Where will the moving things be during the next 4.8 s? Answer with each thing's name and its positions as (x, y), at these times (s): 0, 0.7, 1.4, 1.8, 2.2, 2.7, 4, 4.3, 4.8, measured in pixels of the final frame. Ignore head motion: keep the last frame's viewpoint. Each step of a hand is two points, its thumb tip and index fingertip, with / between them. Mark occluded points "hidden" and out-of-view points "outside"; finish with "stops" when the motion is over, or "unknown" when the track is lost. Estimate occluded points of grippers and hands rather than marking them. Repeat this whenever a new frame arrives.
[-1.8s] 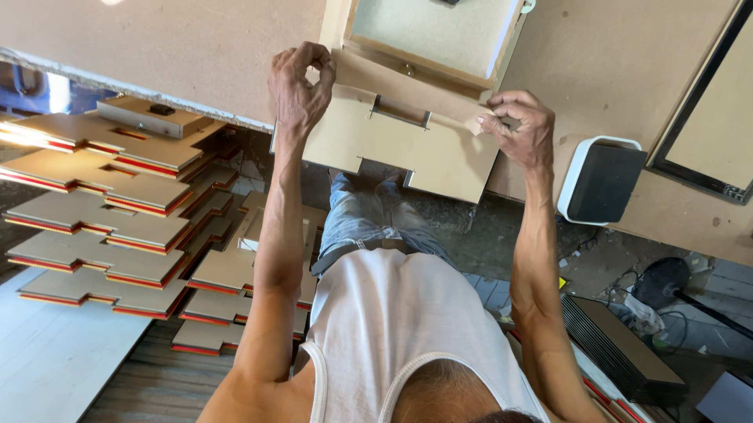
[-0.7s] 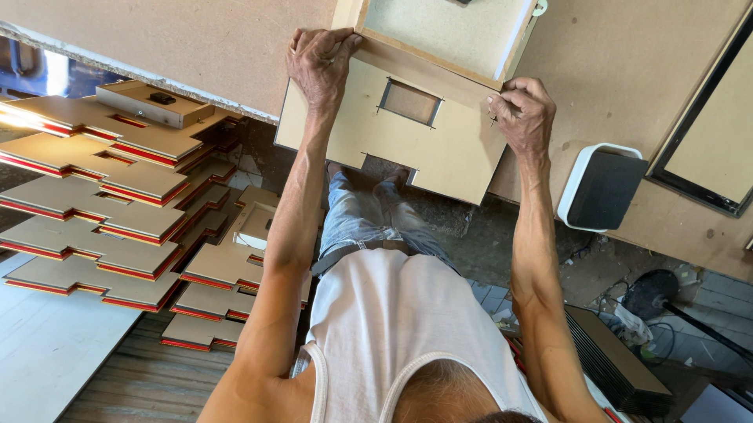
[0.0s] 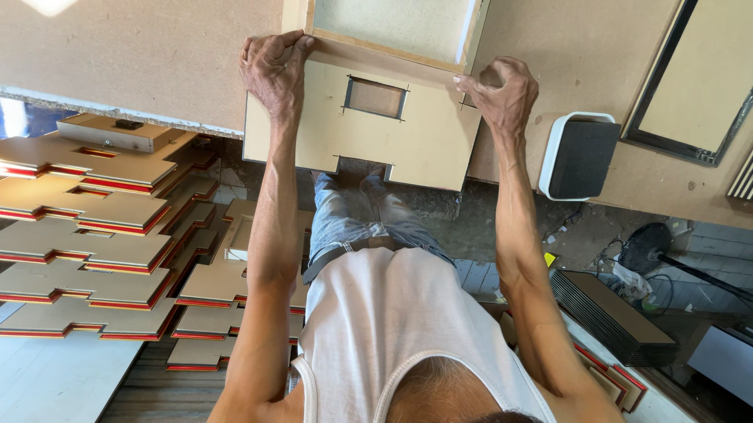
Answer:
strip of brown paper tape: (382, 63) (391, 62) (378, 60) (382, 67) (374, 62) (375, 65) (357, 63) (344, 64) (340, 60)
left hand: (313, 41)/(301, 36) (323, 40)/(314, 35) (321, 41)/(320, 30) (361, 58)/(349, 47) (308, 43)/(310, 36) (364, 101)/(370, 79) (382, 83)/(380, 61) (421, 85)/(426, 62) (422, 79)/(421, 43)
right hand: (459, 83)/(485, 76) (342, 50)/(343, 6) (429, 80)/(435, 67) (400, 68)/(417, 59) (432, 69)/(429, 58) (384, 104)/(391, 78) (421, 123)/(427, 98) (406, 120)/(408, 98) (436, 106)/(452, 89)

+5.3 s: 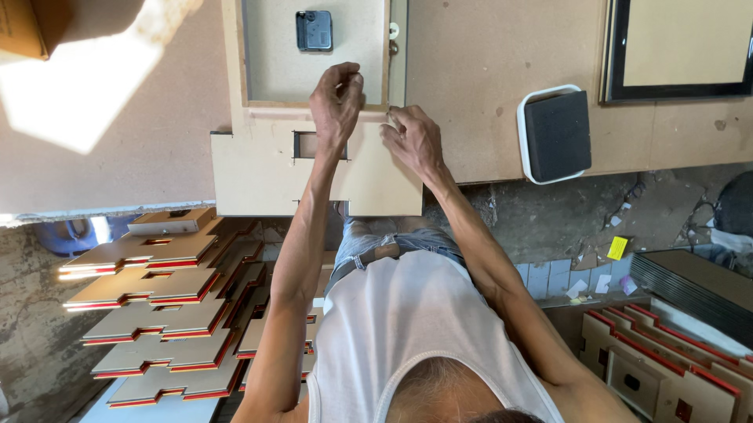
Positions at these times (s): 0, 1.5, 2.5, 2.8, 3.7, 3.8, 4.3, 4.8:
red and gold wall clock frame with tan backing: (314, 32) (314, 32) (322, 32) (321, 31) (328, 20) (325, 48) (323, 270) (364, 420)
strip of brown paper tape: (306, 114) (326, 113) (332, 115) (335, 111) (333, 88) (334, 110) (342, 302) hidden
left hand: (354, 79)/(355, 69) (244, 61)/(232, 28) (258, 58)/(243, 27) (261, 44)/(237, 3) (339, 264)/(324, 262) (362, 288)/(351, 288) (400, 323)/(392, 320) (395, 374)/(386, 372)
right hand: (383, 129)/(392, 116) (353, 87)/(388, 24) (391, 44)/(399, 17) (386, 55)/(415, 7) (358, 162)/(332, 125) (357, 176)/(327, 142) (389, 318)/(344, 308) outside

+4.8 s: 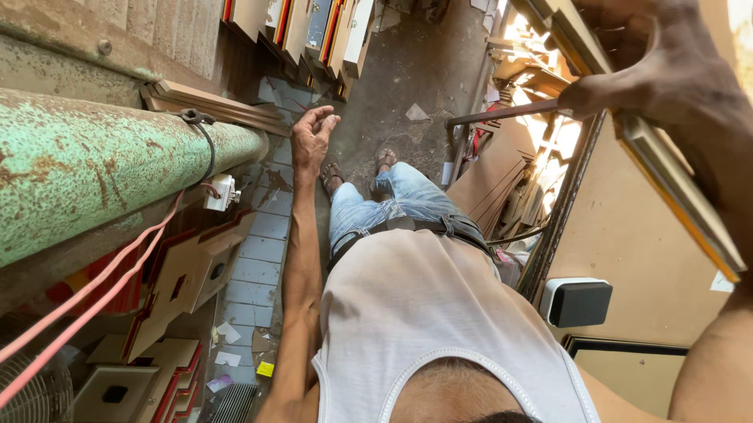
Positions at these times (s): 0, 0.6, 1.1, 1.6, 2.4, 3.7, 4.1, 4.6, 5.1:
red and gold wall clock frame with tan backing: (600, 76) (497, 9) (464, 6) (443, 7) stops
red and gold wall clock frame with tan backing: hidden hidden hidden hidden hidden (453, 87) (540, 118) (751, 124) (692, 130)
left hand: (335, 113)/(334, 102) (340, 117)/(336, 111) (384, 193)/(384, 193) (388, 241)/(384, 241) (376, 225)/(371, 231) (360, 68)/(357, 73) outside outside outside
right hand: (566, 100)/(575, 19) outside (492, 18)/(486, 17) (457, 15)/(462, 14) (467, 10)/(467, 10) (510, 143)/(501, 140) (630, 320)/(636, 311) (642, 261)/(648, 260) (597, 284)/(589, 280)

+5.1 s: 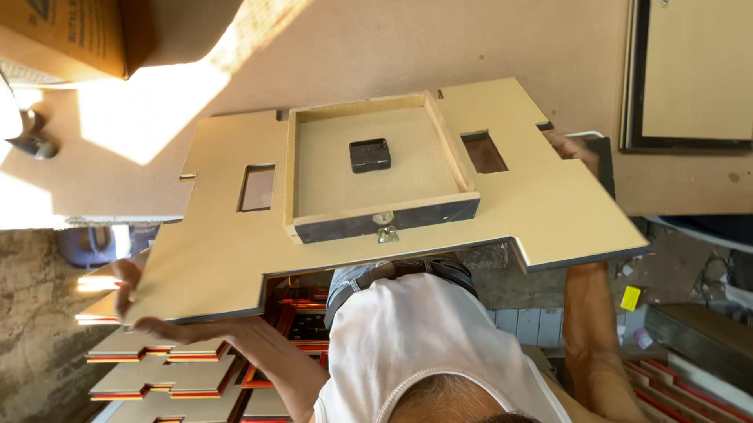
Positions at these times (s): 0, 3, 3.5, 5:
red and gold wall clock frame with tan backing: (369, 159) (368, 108) stops
strip of brown paper tape: hidden hidden (564, 187) (547, 168)
right hand: (554, 146)/(545, 136) (540, 226)/(609, 202) (574, 214)/(593, 171) (549, 180)/(563, 179)

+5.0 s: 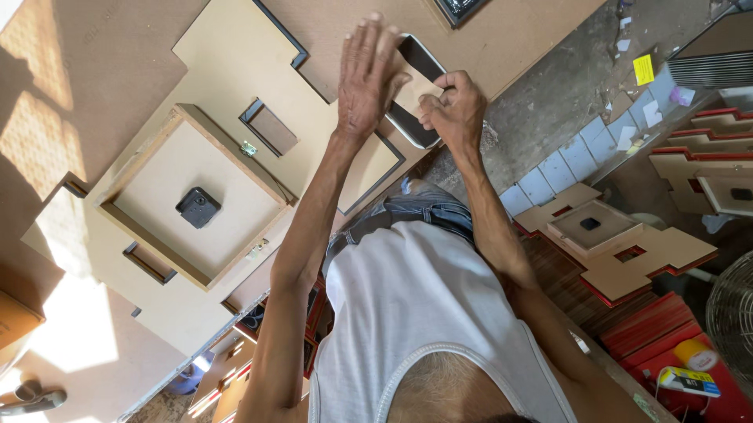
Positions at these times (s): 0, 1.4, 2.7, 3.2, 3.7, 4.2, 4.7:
strip of brown paper tape: (412, 89) (408, 79) (450, 119) (453, 123) (460, 111) (330, 236) (292, 218)
left hand: (410, 75)/(394, 26) (445, 145)/(426, 68) (452, 155)/(435, 74) (450, 117)/(421, 64) (456, 135)/(481, 87) (302, 261)/(300, 259) (252, 249)/(244, 254)
right hand: (423, 97)/(436, 85) (436, 111)/(453, 86) (506, 167)/(507, 169) (508, 164)/(510, 166) (507, 148)/(517, 145) (383, 206)/(385, 198) (333, 176)/(335, 169)

